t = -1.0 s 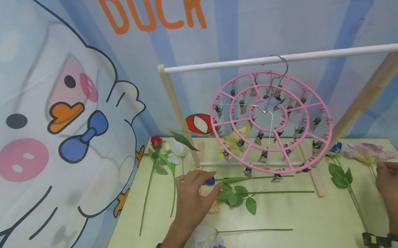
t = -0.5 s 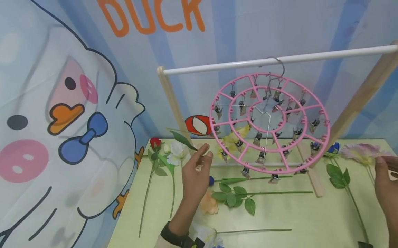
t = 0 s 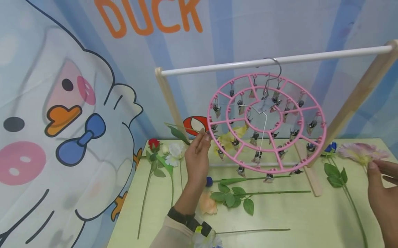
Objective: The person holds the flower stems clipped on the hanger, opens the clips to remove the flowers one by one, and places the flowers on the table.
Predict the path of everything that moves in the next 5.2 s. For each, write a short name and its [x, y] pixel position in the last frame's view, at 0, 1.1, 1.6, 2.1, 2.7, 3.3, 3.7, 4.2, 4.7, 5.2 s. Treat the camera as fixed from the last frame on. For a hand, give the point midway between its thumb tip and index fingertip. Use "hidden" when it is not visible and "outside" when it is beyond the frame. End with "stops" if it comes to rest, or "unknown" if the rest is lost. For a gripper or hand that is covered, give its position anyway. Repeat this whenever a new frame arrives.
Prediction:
yellow flower with stem: [225, 142] [225, 142] [215, 150] [219, 157] [220, 166] [221, 175] [222, 177] [225, 173] stops
left hand: [205, 132] [215, 148] [225, 157] [236, 166] [251, 180] [258, 187] [259, 192] [248, 186] [242, 184] [241, 187]
right hand: [363, 157] [355, 155] [350, 155] [324, 164] [284, 189] [260, 183] [254, 171] [250, 173] [250, 175] [252, 176]

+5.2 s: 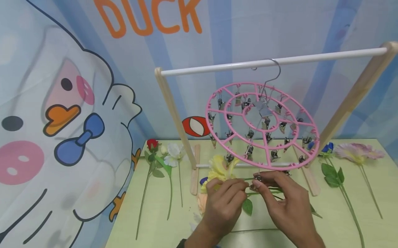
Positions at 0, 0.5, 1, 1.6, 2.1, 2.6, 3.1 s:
yellow flower with stem: [223, 172] [221, 176] [220, 182] [227, 184] [233, 184] [271, 190] hidden
left hand: [240, 186] [235, 191] [234, 198] [239, 199] [241, 197] [240, 194] unknown
right hand: [250, 176] [253, 174] [247, 174] [249, 201] [261, 200] [296, 200] unknown

